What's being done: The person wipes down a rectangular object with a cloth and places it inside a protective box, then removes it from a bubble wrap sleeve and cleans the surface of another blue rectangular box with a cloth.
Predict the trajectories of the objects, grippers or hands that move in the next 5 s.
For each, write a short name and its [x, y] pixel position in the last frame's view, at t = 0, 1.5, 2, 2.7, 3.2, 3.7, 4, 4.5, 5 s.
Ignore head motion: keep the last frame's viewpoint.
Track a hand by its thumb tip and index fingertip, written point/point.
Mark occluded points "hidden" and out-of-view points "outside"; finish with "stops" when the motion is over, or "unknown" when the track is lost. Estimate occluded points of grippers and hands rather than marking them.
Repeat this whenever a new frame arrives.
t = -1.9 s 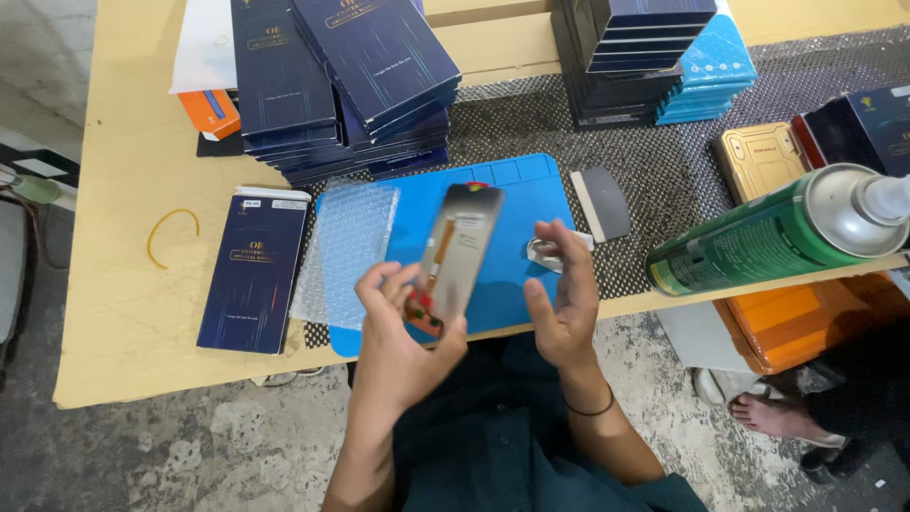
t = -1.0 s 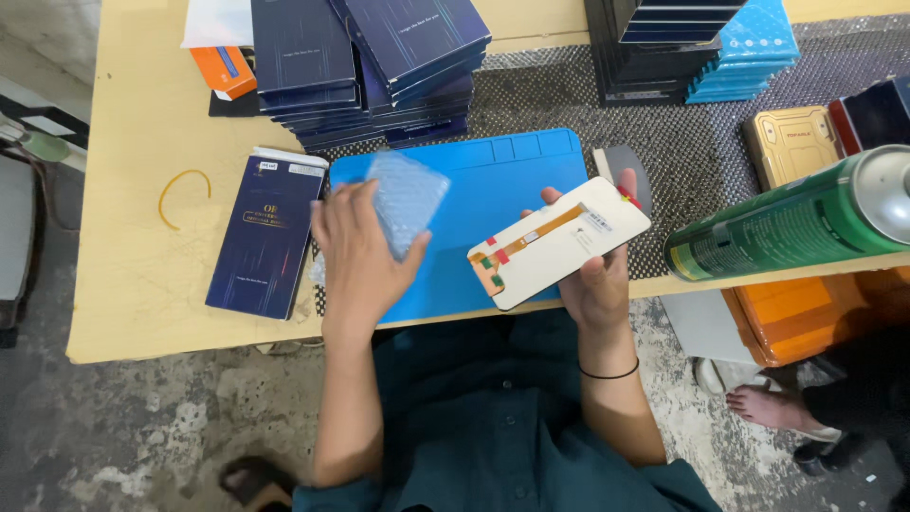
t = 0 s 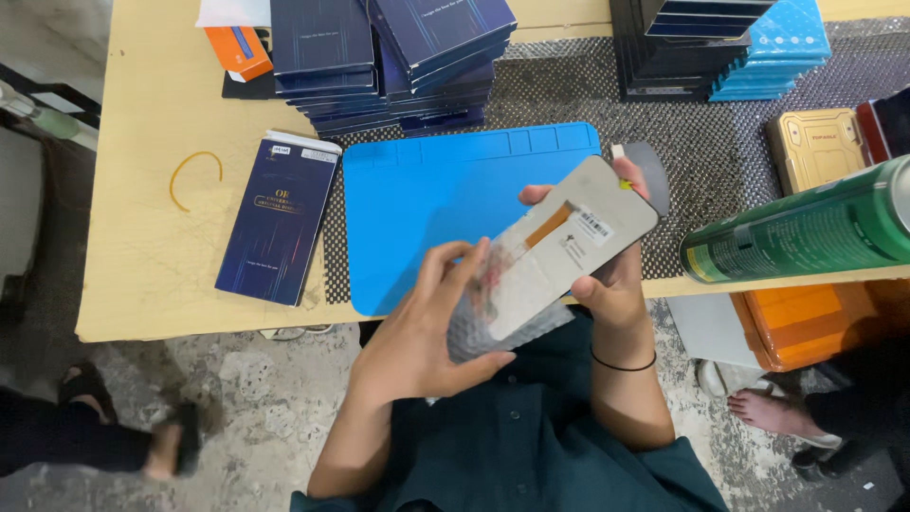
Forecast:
phone screen panel: [563, 247] [472, 240] stops
bubble wrap sleeve: [512, 296] [472, 240] stops
small white cloth: hidden [583, 231] [613, 251] outside outside [634, 257] [512, 270] [486, 220] hidden
left hand: [502, 356]/[490, 242] [462, 215]/[440, 195] [446, 223]/[428, 222] [451, 217]/[438, 222] [467, 228]/[457, 234] [438, 253]/[440, 251] [490, 316]/[461, 250] [508, 333]/[466, 249] [491, 341]/[462, 248]
right hand: [561, 278]/[604, 165] [564, 218]/[576, 220] [605, 245]/[609, 235] outside outside unknown

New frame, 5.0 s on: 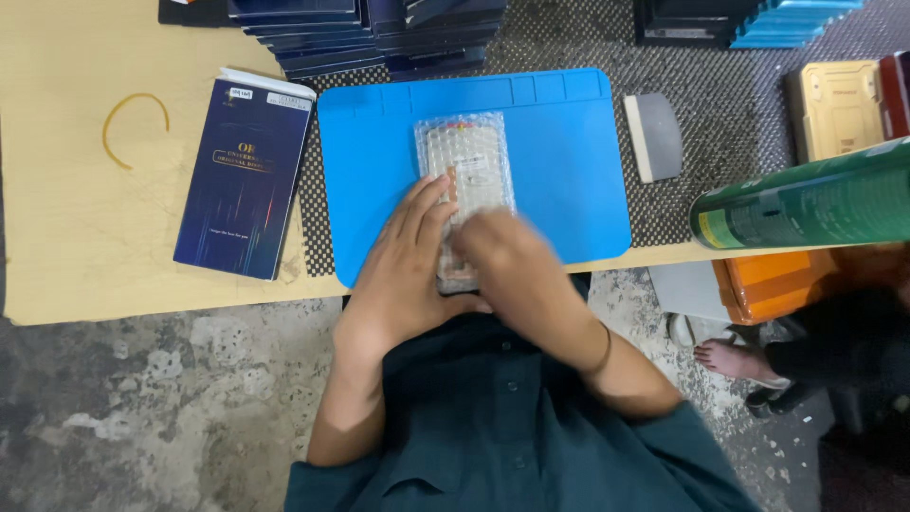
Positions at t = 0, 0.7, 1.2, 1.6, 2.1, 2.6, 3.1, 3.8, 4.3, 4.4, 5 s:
small white cloth: hidden hidden hidden hidden hidden [487, 186] [444, 181] [419, 174] [447, 154] [453, 150] [487, 126]
left hand: [491, 310]/[459, 209] [487, 299]/[458, 195] [492, 319]/[457, 201] [492, 329]/[461, 206] [495, 318]/[456, 205] [487, 299]/[430, 242] [409, 232]/[398, 249] [416, 238]/[407, 266] [465, 270]/[444, 245] [467, 269]/[448, 242] [468, 270]/[443, 251]
right hand: [472, 248]/[465, 237] [466, 240]/[449, 245] [475, 286]/[456, 292] [499, 276]/[478, 284] [505, 225]/[486, 231] [496, 183]/[485, 189] [454, 182]/[448, 188] [444, 177]/[427, 184] [474, 216]/[459, 226] [476, 191]/[466, 198] [496, 123]/[495, 134]

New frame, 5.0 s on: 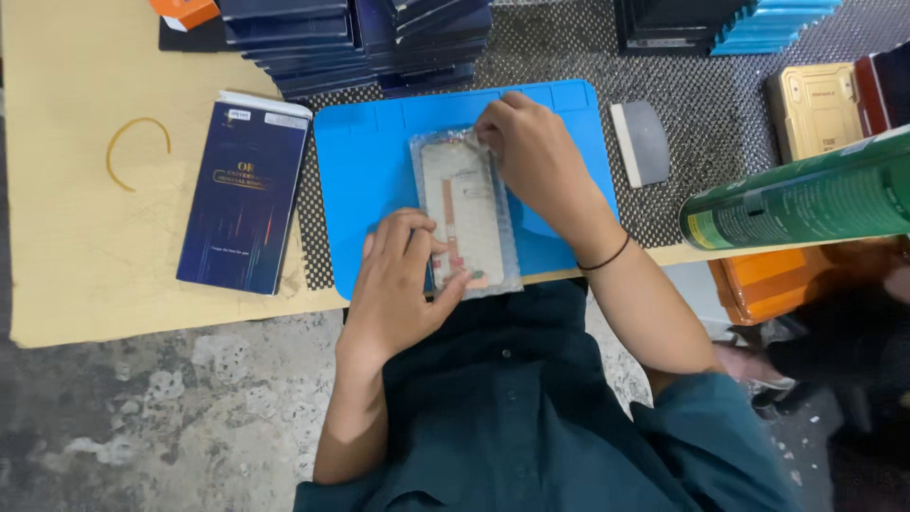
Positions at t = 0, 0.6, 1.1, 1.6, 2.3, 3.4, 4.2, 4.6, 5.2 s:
small white cloth: [478, 139] [472, 180] hidden hidden [526, 288] [546, 243] [821, 238] outside outside
left hand: [464, 279]/[439, 261] [466, 278]/[440, 261] [477, 297]/[421, 258] [476, 303]/[423, 260] [528, 316]/[483, 219] [459, 256]/[446, 229] [473, 251]/[446, 237] [467, 236]/[440, 231] [461, 235]/[431, 228]
right hand: [486, 136]/[485, 147] [485, 168]/[483, 183] [451, 172]/[438, 176] [484, 283]/[483, 292] [536, 284]/[525, 287] [553, 232]/[542, 242] [834, 261]/[809, 254] outside outside

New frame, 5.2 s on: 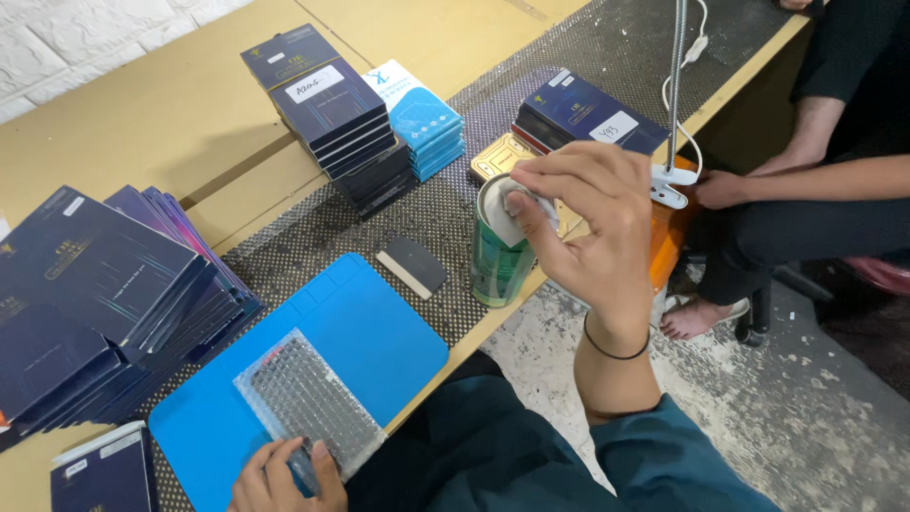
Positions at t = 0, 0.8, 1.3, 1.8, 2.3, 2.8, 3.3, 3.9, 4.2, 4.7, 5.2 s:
phone screen panel: [310, 405] [296, 420] [294, 414] [302, 421] stops
bubble wrap sleeve: [310, 405] [296, 420] [294, 414] [302, 421] stops
left hand: [318, 435]/[298, 443] [368, 479]/[275, 446] [375, 480]/[260, 449] [372, 477]/[270, 446] [362, 471]/[293, 435] [362, 471]/[303, 453] [361, 472]/[315, 492] [354, 468]/[312, 501] stops
right hand: [509, 193]/[512, 183] [336, 432]/[331, 441] [295, 463]/[292, 465] [307, 457]/[305, 468] [348, 449]/[343, 465] [324, 389]/[322, 402] [290, 403]/[287, 412] [242, 387]/[250, 392] [306, 403]/[311, 411] [307, 379]/[316, 387] [359, 431]/[358, 442]

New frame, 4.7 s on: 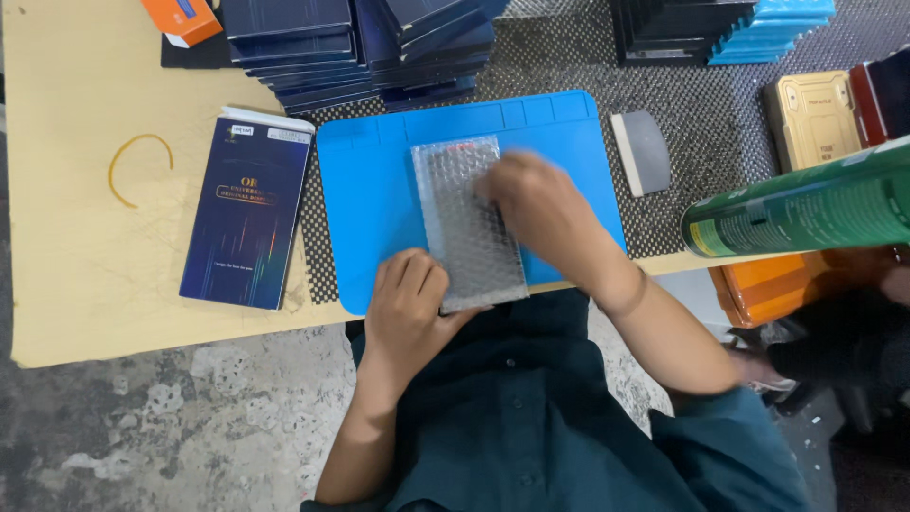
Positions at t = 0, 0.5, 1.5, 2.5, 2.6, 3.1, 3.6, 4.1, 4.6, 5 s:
phone screen panel: [469, 223] [469, 224] [468, 224] [475, 223] [479, 219] [536, 220] [539, 226] [554, 211] [587, 178] [765, 280]
bubble wrap sleeve: [469, 223] [468, 224] [467, 224] [475, 223] [479, 219] [532, 218] [534, 227] [554, 211] [587, 178] [765, 280]
small white cloth: hidden hidden hidden [560, 217] [563, 215] hidden hidden hidden hidden [577, 235]
dark blue screen box: [247, 209] [247, 209] [247, 209] [247, 209] [247, 209] [247, 209] [258, 206] [383, 247] [541, 262] [508, 277]
left hand: [488, 295]/[441, 297] [492, 296]/[442, 298] [490, 293]/[436, 261] [474, 262]/[465, 225] [474, 262]/[477, 239] [384, 224]/[334, 192] [322, 206]/[241, 172] [438, 290]/[315, 220] [571, 300]/[503, 235] [543, 297]/[421, 274]
right hand: [490, 190]/[490, 204] [518, 272]/[508, 280] [481, 275]/[467, 288] [552, 206]/[548, 186] [541, 212]/[541, 186] [554, 233]/[556, 216] [557, 233]/[558, 202] [574, 229]/[584, 171] [592, 217]/[617, 175] [703, 286]/[766, 311]

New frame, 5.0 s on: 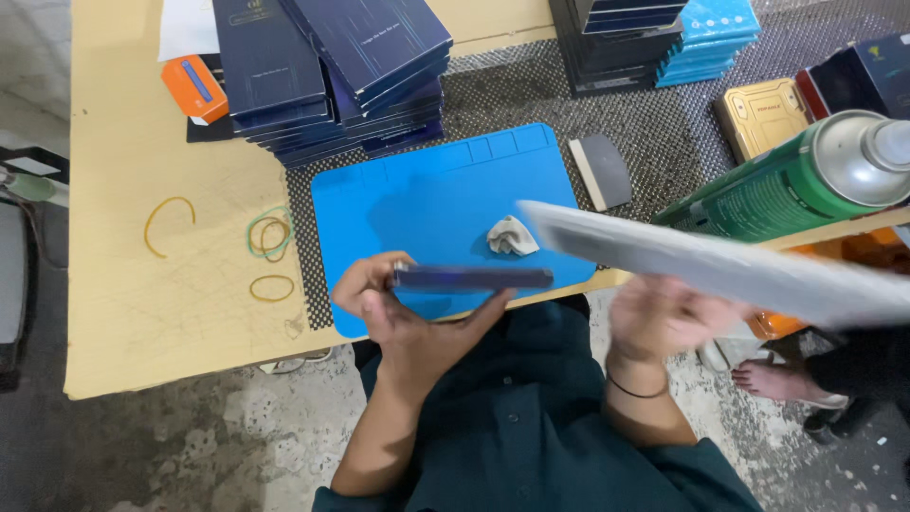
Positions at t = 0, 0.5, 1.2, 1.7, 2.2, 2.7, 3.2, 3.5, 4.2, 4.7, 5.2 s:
phone screen panel: [718, 267] [683, 397] [680, 359] [648, 342] [672, 389] [665, 386] [671, 298] [652, 331] [627, 349] [547, 264] [556, 295]
bubble wrap sleeve: [718, 267] [683, 397] [680, 359] [648, 342] [672, 389] [665, 386] [671, 298] [652, 331] [627, 349] [547, 264] [556, 295]
dark blue screen box: [471, 280] [468, 262] [458, 257] [457, 255] [463, 271] [460, 273] [462, 257] [450, 260] [457, 272] [448, 277] [462, 278]
left hand: [507, 298]/[381, 277] [471, 273]/[404, 263] [442, 282]/[383, 273] [452, 284]/[382, 270] [454, 303]/[382, 280] [435, 295]/[393, 304] [438, 289]/[397, 274] [423, 297]/[372, 268] [432, 318]/[389, 284] stops
right hand: [664, 279]/[723, 296] [746, 417]/[711, 353] [712, 402]/[696, 282] [712, 357]/[658, 258] [783, 407]/[716, 302] [785, 387]/[692, 315] [700, 317]/[710, 233] [708, 387]/[690, 249] [706, 355]/[622, 257] [525, 273]/[527, 238] [624, 305]/[600, 275]

